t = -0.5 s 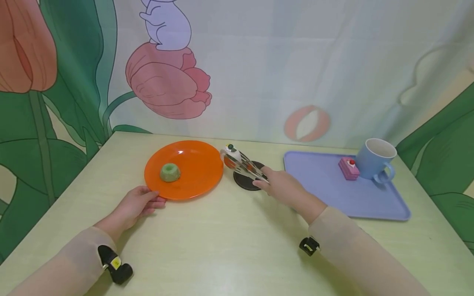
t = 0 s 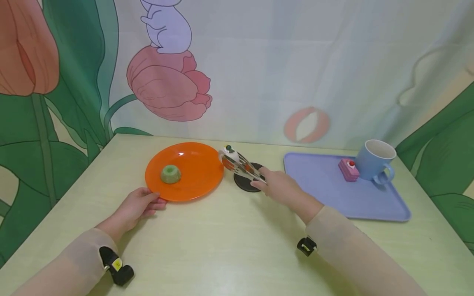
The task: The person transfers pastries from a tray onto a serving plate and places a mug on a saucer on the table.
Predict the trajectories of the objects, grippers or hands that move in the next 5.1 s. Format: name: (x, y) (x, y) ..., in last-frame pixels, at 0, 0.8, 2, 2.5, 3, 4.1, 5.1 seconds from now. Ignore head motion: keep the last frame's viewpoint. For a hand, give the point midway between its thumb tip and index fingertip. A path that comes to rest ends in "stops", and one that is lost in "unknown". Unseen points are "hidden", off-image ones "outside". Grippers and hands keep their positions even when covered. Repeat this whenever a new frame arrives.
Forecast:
metal serving tongs: (246, 169) (242, 169) (232, 167) (228, 166) (225, 165) (218, 164) (212, 163)
white cake with green topping: (231, 156) (227, 156) (218, 155) (215, 155) (211, 153) (203, 154) (197, 154)
right hand: (254, 177) (250, 178) (242, 176) (240, 176) (237, 176) (231, 175) (225, 174)

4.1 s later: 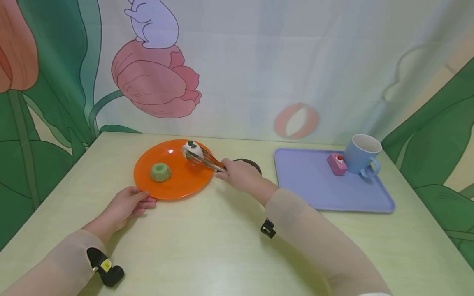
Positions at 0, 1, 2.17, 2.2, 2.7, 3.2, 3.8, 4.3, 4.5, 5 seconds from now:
metal serving tongs: (208, 161) (202, 160) (195, 159) (195, 159) (191, 160) (187, 161) (184, 162) (185, 162) (187, 162) (192, 165)
white cake with green topping: (193, 151) (187, 151) (181, 150) (181, 150) (178, 152) (173, 153) stops
right hand: (221, 172) (215, 171) (208, 169) (208, 169) (204, 167) (200, 170) (198, 170) (200, 168) (202, 169) (207, 172)

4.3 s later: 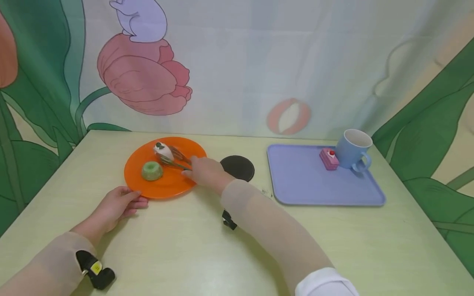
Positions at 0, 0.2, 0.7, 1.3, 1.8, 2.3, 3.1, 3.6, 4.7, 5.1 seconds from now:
metal serving tongs: (177, 160) (179, 160) (184, 163) (192, 164) (198, 165) (210, 164) (229, 163) (243, 161) (269, 160) (279, 161)
right hand: (192, 166) (194, 167) (199, 170) (208, 172) (214, 174) (224, 175) (240, 170) (252, 168) (275, 169) (283, 171)

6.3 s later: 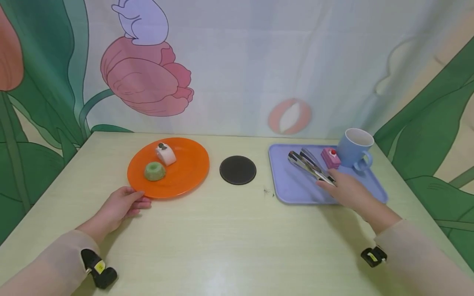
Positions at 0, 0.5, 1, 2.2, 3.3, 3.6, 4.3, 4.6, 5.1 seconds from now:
metal serving tongs: (313, 167) (327, 170) (337, 172) (347, 171) (348, 174) (345, 173) (342, 168) (340, 167) (338, 166)
right hand: (313, 175) (325, 178) (336, 179) (346, 178) (347, 179) (345, 178) (341, 178) (340, 176) (337, 174)

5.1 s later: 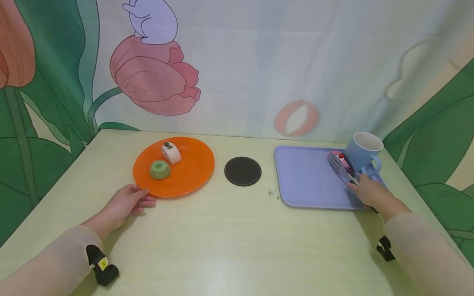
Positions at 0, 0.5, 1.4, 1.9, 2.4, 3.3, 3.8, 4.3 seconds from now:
metal serving tongs: (345, 170) (345, 170) (337, 173) (333, 175) (326, 175) (317, 176) (306, 175) (298, 175)
pink cake slice with red topping: (338, 160) (337, 161) (328, 163) (322, 165) (315, 164) (305, 165) (293, 164) (285, 165)
right hand: (344, 178) (343, 178) (336, 183) (333, 188) (327, 187) (318, 186) (309, 185) (302, 187)

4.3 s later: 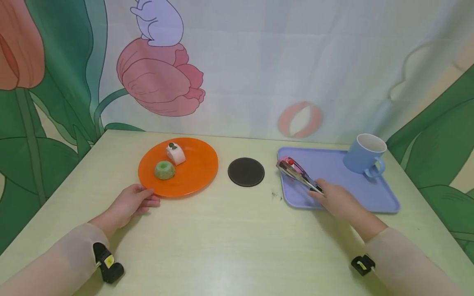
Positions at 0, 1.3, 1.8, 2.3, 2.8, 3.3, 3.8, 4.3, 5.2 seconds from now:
metal serving tongs: (301, 176) (283, 178) (276, 178) (266, 177) (258, 177) (252, 177) (246, 177) (240, 176) (231, 176)
pink cake slice with red topping: (288, 166) (270, 168) (262, 168) (252, 167) (244, 167) (238, 168) (231, 168) (225, 167) (216, 167)
right hand: (306, 188) (290, 187) (284, 185) (275, 184) (268, 186) (262, 187) (255, 182) (248, 182) (241, 181)

